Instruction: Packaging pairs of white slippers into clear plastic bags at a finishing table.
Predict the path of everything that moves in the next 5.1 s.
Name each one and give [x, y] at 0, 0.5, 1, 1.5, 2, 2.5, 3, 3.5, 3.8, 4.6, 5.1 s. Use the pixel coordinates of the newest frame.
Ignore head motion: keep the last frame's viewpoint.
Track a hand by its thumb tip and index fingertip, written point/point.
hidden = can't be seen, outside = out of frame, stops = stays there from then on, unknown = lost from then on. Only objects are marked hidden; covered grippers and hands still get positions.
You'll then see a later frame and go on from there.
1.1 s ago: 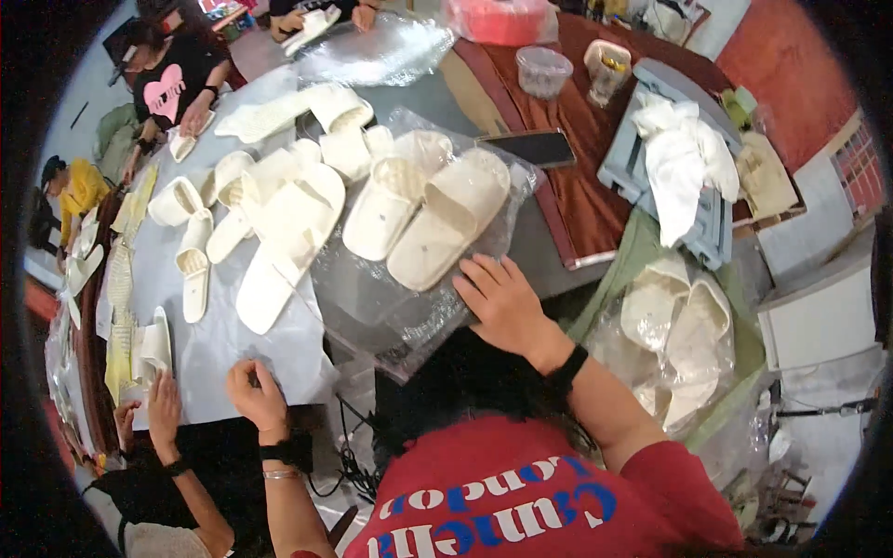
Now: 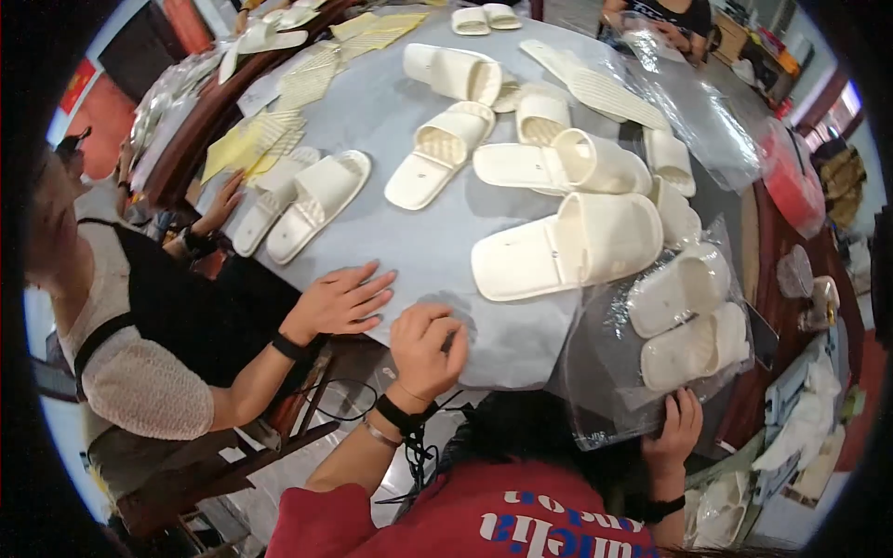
left hand: [458, 329]/[454, 327] [457, 327]/[453, 322] [453, 332]/[448, 311] [456, 328]/[449, 303] [452, 318]/[450, 297] [461, 317]/[453, 295] [470, 316]/[462, 301] [473, 317]/[465, 300] [470, 319]/[463, 304] [540, 403]/[570, 338] [587, 361]/[583, 356]
right hand: [655, 421]/[673, 397] [646, 420]/[669, 394] [647, 423]/[664, 403] [638, 422]/[661, 396] [631, 425]/[656, 391] [637, 424]/[660, 391] [618, 420]/[649, 383] [590, 402]/[618, 359] [590, 396]/[598, 359] [561, 391]/[570, 375] [741, 333]/[751, 327]

